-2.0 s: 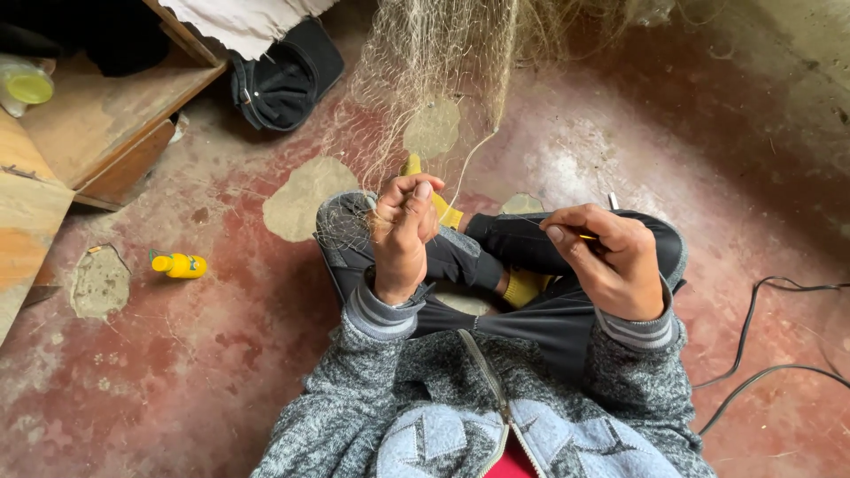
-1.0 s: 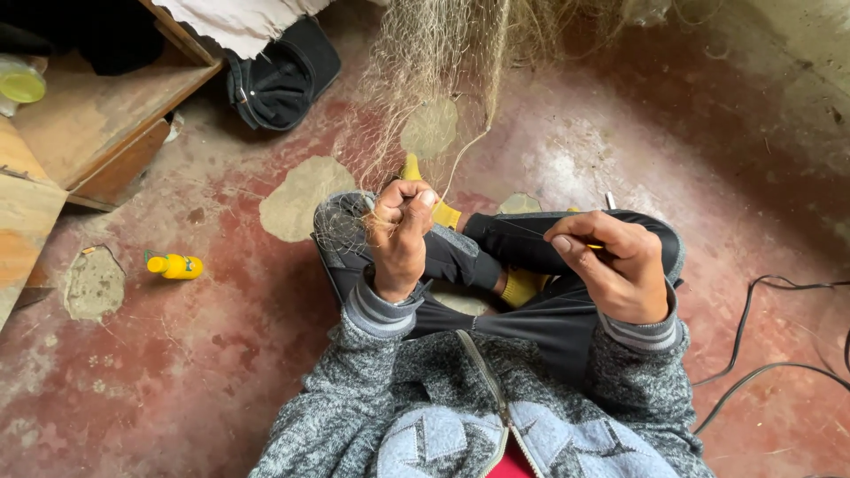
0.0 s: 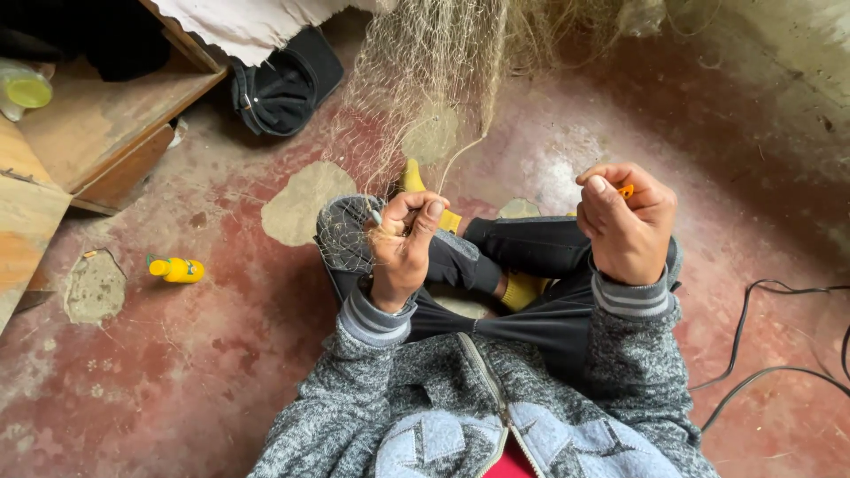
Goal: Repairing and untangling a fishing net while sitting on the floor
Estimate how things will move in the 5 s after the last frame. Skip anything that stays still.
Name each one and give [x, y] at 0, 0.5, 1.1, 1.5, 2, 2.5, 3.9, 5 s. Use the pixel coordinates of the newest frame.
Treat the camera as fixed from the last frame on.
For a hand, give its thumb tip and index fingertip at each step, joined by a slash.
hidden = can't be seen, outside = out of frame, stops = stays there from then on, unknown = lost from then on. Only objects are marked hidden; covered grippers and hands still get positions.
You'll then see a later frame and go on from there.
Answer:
fishing net: [433, 69] [429, 65] [435, 61] [436, 48] outside outside outside outside
yellow netting needle: [624, 191] [617, 171] [618, 174] [608, 168] [545, 212] [519, 195] [426, 111] [385, 86]
left hand: [435, 202]/[443, 203] [435, 209]/[443, 210] [440, 207]/[448, 210] [427, 195]/[433, 197] [397, 86]/[395, 77] [497, 102]/[502, 104] [414, 69]/[423, 78] [376, 91]/[383, 101]
right hand: [594, 182]/[582, 182] [586, 155]/[575, 158] [591, 157]/[580, 162] [580, 149]/[568, 153] [514, 204]/[505, 196] [499, 187]/[489, 177] [431, 110]/[429, 86] [391, 90]/[379, 65]

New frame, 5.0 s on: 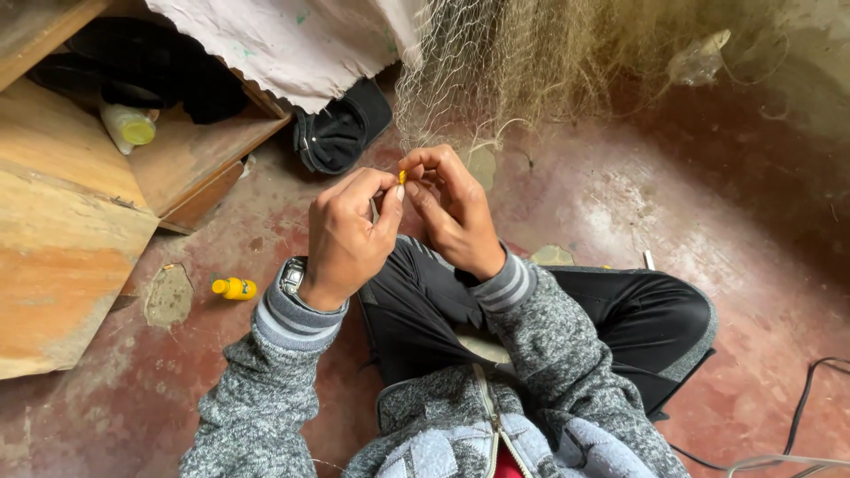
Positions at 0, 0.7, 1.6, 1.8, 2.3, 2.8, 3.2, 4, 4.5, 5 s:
fishing net: [485, 64] [501, 67] [493, 76] [486, 76] [494, 79] [487, 94] [484, 89] [568, 80] [574, 73] [590, 63]
yellow netting needle: [402, 179] hidden [408, 203] [412, 209] [518, 268] [479, 245] [506, 218] [547, 284] [546, 289] [548, 299]
left hand: [394, 185]/[399, 193] [397, 188]/[403, 193] [398, 204]/[402, 209] [393, 211]/[401, 210] [392, 206]/[402, 212] [397, 212]/[408, 219] [390, 210]/[401, 216] [450, 210]/[463, 213] [525, 191]/[537, 198] [521, 196]/[532, 204]
right hand: [407, 183]/[399, 162] [445, 194]/[429, 197] [420, 199]/[419, 184] [410, 211]/[393, 189] [518, 278]/[506, 276] [456, 232]/[447, 228] [486, 194]/[476, 193] [525, 261]/[510, 251] [528, 268]/[515, 258] [535, 281]/[524, 267]

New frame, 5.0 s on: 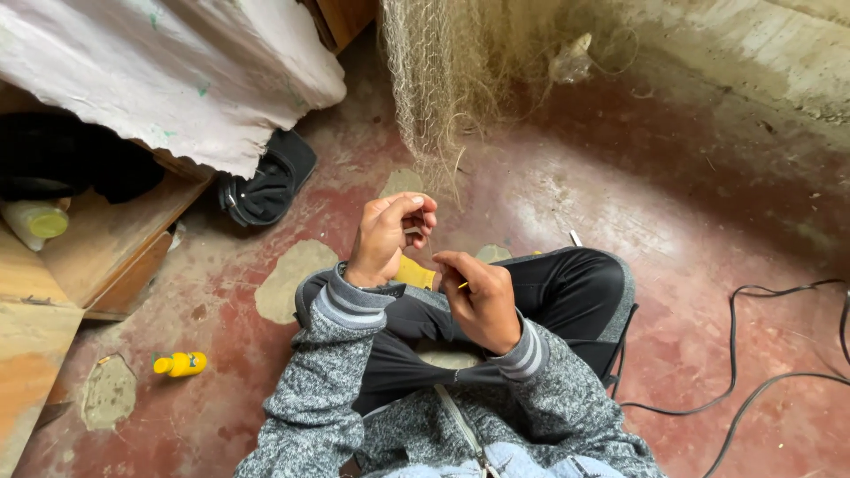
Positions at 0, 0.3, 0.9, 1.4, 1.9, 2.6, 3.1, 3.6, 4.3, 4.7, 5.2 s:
fishing net: [441, 73] [437, 61] [435, 80] [424, 91] [421, 93] [408, 103] [405, 99] [387, 97] [379, 99] stops
yellow netting needle: [462, 285] [467, 287] [465, 287] [467, 288] [472, 285] [482, 292] [496, 262] [465, 203] [403, 215] [413, 202] [396, 215]
left hand: [421, 199]/[435, 205] [419, 197]/[432, 204] [417, 206]/[429, 211] [419, 211]/[432, 210] [428, 218]/[435, 212] [407, 201]/[419, 206] [387, 193]/[398, 198] [351, 190]/[363, 192] [351, 204]/[362, 206] stops
right hand: [448, 272]/[433, 261] [449, 277]/[436, 261] [446, 277]/[429, 264] [448, 275]/[435, 268] [453, 273]/[439, 265] [456, 278]/[443, 270] [464, 253]/[453, 248] [445, 185]/[435, 182] [380, 199]/[375, 184] [387, 187]/[382, 188] [364, 206]/[359, 202]

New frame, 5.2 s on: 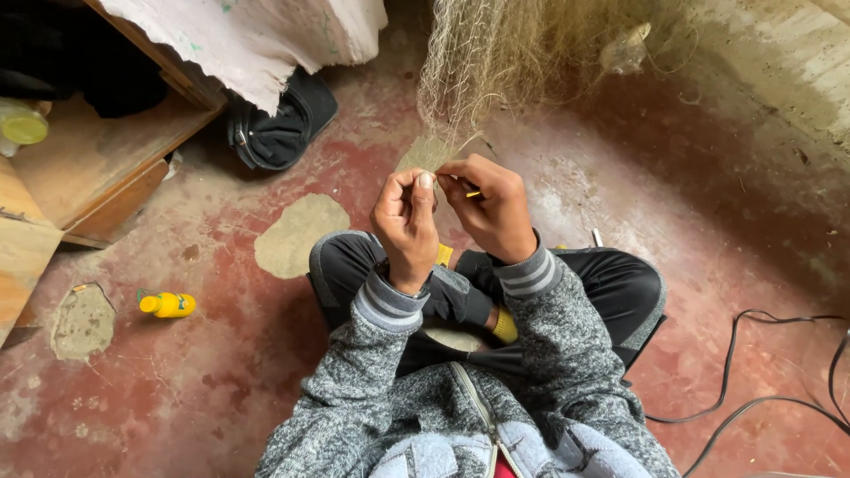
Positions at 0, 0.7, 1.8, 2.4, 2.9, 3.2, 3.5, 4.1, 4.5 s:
yellow netting needle: [473, 194] [452, 198] [454, 211] [452, 222] [498, 216] [514, 216] [509, 227] [509, 229] [522, 248]
left hand: [419, 178]/[432, 183] [420, 172]/[431, 172] [409, 175]/[420, 171] [411, 185]/[415, 192] [473, 190]/[459, 161] [475, 189]/[471, 182] [468, 186]/[472, 184] [456, 191]/[459, 195] [449, 201]/[453, 196]
right hand: [437, 178]/[435, 172] [438, 167]/[438, 170] [431, 182]/[430, 184] [446, 186]/[429, 180] [475, 176]/[463, 177] [490, 178]/[481, 178] [487, 184]/[478, 188] [485, 185]/[472, 189] [494, 205]/[484, 196]

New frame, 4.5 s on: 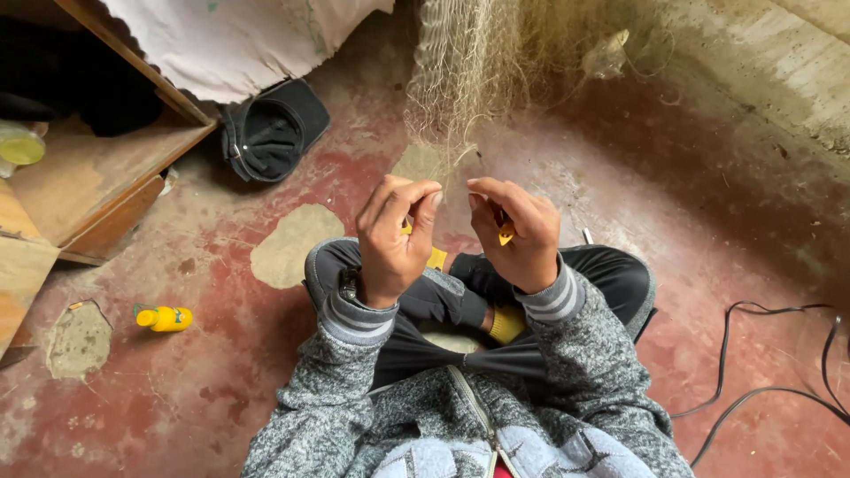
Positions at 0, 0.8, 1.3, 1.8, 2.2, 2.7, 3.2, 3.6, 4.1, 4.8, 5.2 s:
fishing net: [471, 66] [461, 70] [453, 70] [462, 67] [503, 47] [507, 27] [473, 29] [462, 18] [443, 19] [432, 17] [442, 20]
yellow netting needle: [506, 235] [468, 224] [462, 229] [501, 236] [505, 222] [518, 194] [491, 160] [437, 159] [379, 147] [368, 139] [404, 113]
left hand: [433, 192]/[437, 188] [424, 194]/[427, 198] [416, 198]/[421, 206] [436, 174]/[429, 160] [483, 163]/[482, 168] [455, 142]/[459, 149] [396, 137]/[406, 146] [367, 121]/[378, 131] [355, 126]/[368, 136] [358, 148]/[357, 166] [363, 154]/[367, 166]
right hand: [477, 195]/[467, 186] [458, 188]/[457, 195] [443, 192]/[452, 207] [469, 209]/[461, 208] [491, 193]/[484, 177] [501, 196]/[500, 186] [482, 171]/[461, 155] [442, 162]/[430, 155] [385, 150]/[371, 138] [375, 143]/[350, 118] [416, 111]/[407, 106]

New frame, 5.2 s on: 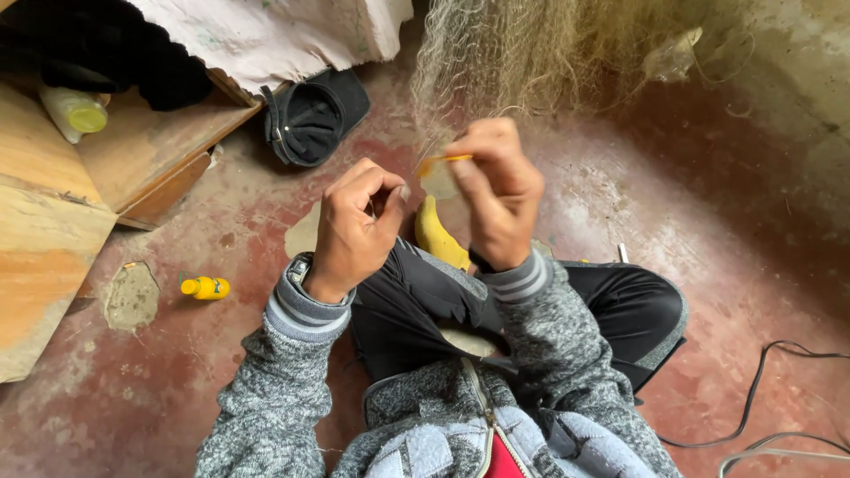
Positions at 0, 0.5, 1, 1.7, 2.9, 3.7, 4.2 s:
fishing net: [494, 58] [499, 62] [499, 62] [496, 67] [505, 67] [504, 84] [514, 86]
yellow netting needle: [445, 159] [436, 173] [429, 181] [415, 199] [606, 276] [555, 221] [570, 267]
left hand: [400, 187]/[403, 200] [402, 190]/[410, 202] [398, 191]/[409, 205] [398, 195]/[407, 208] [415, 206]/[421, 216] [419, 211]/[427, 220] [427, 214]/[434, 221]
right hand: [457, 159]/[448, 152] [454, 169]/[436, 169] [446, 180]/[427, 178] [425, 199]/[418, 191] [598, 292]/[590, 287] [534, 200]/[520, 193] [551, 246]/[535, 242]

